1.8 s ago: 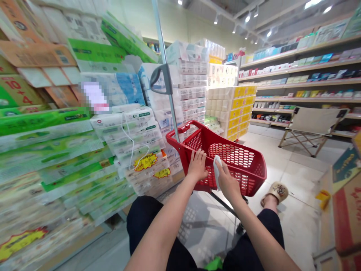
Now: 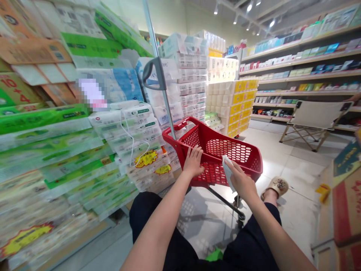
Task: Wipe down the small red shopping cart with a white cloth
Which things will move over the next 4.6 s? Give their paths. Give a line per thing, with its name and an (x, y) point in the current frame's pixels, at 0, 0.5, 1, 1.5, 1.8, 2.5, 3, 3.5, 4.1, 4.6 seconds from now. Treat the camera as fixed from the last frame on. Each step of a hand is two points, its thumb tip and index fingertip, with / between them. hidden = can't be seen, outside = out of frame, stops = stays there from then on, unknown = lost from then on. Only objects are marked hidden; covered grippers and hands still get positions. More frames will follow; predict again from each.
white cloth: (227, 170) (213, 163) (226, 170) (206, 163) (225, 173) (220, 174) (208, 167) (225, 181) (230, 186) (216, 174)
left hand: (203, 166)/(204, 151) (202, 166)/(203, 152) (198, 164)/(199, 151) (196, 164)/(197, 151) (196, 164)/(197, 152) (194, 164)/(194, 152) (202, 167)/(203, 156) stops
right hand: (234, 176)/(225, 160) (219, 170)/(211, 156) (232, 176)/(223, 162) (212, 169)/(204, 157) (232, 181)/(222, 165) (227, 182)/(217, 166) (213, 173)/(205, 160) (233, 186)/(222, 169) (237, 191)/(226, 173) (225, 182)/(213, 166)

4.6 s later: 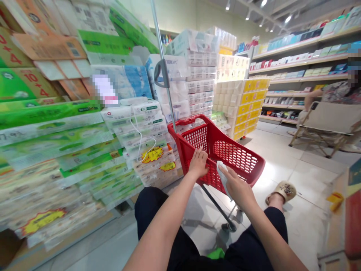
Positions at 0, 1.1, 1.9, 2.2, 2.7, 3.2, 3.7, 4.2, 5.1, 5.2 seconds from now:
white cloth: (222, 174) (236, 186) (223, 173) (216, 169) (219, 171) (230, 182) (221, 174) (237, 186) (230, 182) (227, 180)
left hand: (207, 168)/(209, 157) (207, 168)/(209, 156) (208, 168)/(209, 156) (208, 168)/(209, 155) (208, 168)/(209, 155) (207, 168)/(209, 156) (208, 167)/(210, 156) (208, 168)/(210, 155) (216, 173)/(220, 162) (218, 175)/(222, 164)
right hand: (232, 182)/(220, 165) (245, 192)/(234, 173) (231, 181)/(220, 165) (223, 178)/(214, 163) (227, 178)/(217, 162) (238, 187)/(227, 170) (228, 178)/(220, 162) (245, 191)/(234, 172) (238, 187)/(228, 169) (235, 186)/(226, 168)

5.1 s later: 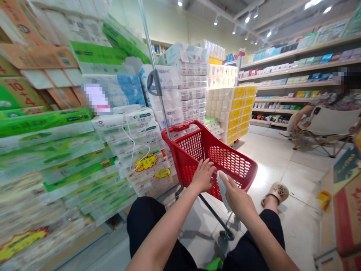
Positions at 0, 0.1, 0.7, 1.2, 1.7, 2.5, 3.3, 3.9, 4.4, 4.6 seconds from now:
small red shopping cart: (208, 160) (207, 161) (206, 160) (206, 160) (206, 160) (207, 160) (207, 159) (207, 161) (210, 163) (215, 164)
white cloth: (223, 187) (221, 185) (215, 177) (230, 190) (231, 193) (231, 193) (225, 191) (228, 185) (225, 190) (226, 189)
left hand: (210, 179)/(213, 167) (212, 180)/(215, 169) (211, 179)/(214, 167) (213, 181)/(214, 168) (212, 180)/(213, 168) (213, 181)/(214, 168) (216, 177)/(219, 167) (226, 186)/(228, 176) (223, 185)/(229, 179) (222, 187)/(229, 179)
right hand: (231, 191)/(221, 173) (229, 191)/(218, 173) (226, 189)/(214, 170) (240, 200)/(227, 179) (240, 202)/(226, 180) (239, 197)/(229, 178) (229, 197)/(230, 175) (244, 189)/(239, 173) (242, 196)/(245, 195) (239, 198)/(245, 197)

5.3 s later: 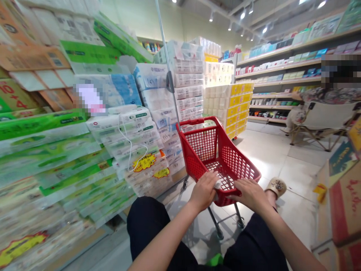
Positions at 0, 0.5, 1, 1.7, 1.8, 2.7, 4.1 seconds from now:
white cloth: (217, 183) (209, 183) (208, 186) (208, 175) (210, 176) (194, 172) (195, 172)
left hand: (214, 190)/(222, 179) (206, 186)/(214, 176) (203, 192)/(213, 181) (202, 182)/(208, 171) (205, 182)/(211, 171) (191, 176)/(197, 168) (190, 178)/(196, 168)
right hand: (231, 194)/(238, 191) (225, 200)/(234, 197) (218, 196)/(226, 197) (227, 183)/(228, 181) (226, 182)/(226, 180) (220, 183)/(222, 182) (214, 182)/(215, 180)

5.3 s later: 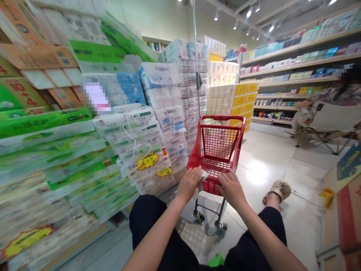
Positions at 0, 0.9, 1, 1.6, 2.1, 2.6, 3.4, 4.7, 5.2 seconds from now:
small red shopping cart: (215, 157) (213, 154) (214, 155) (213, 155) (215, 155) (221, 155) (222, 155) stops
white cloth: (202, 176) (188, 170) (197, 175) (196, 175) (198, 182) (202, 181) (198, 178) (203, 176) (200, 174)
left hand: (198, 180)/(204, 172) (186, 174)/(190, 166) (195, 178)/(198, 169) (195, 178)/(198, 169) (193, 181)/(199, 171) (199, 181)/(200, 171) (199, 178)/(199, 172) (202, 182)/(198, 166) (202, 180)/(199, 175)
right hand: (218, 184)/(218, 182) (206, 182)/(208, 172) (207, 181)/(208, 172) (205, 179)/(206, 173) (202, 181)/(204, 174) (204, 180)/(204, 175) (199, 184)/(196, 172) (208, 180)/(201, 174) (201, 181)/(196, 175)

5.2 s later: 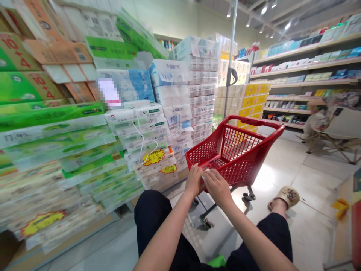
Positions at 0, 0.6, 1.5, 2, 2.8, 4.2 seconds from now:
small red shopping cart: (232, 155) (231, 153) (228, 154) (227, 155) (226, 156) (220, 162)
white cloth: (206, 173) (212, 163) (217, 165) (216, 168) (237, 166) (230, 175)
left hand: (207, 180)/(205, 175) (209, 175)/(207, 169) (201, 171)/(200, 168) (199, 172)/(197, 169) (211, 174)/(210, 164) (206, 183)/(206, 174)
right hand: (207, 180)/(202, 174) (215, 173)/(208, 165) (220, 169)/(212, 160) (221, 169)/(212, 160) (238, 164)/(229, 154) (235, 172)/(227, 160)

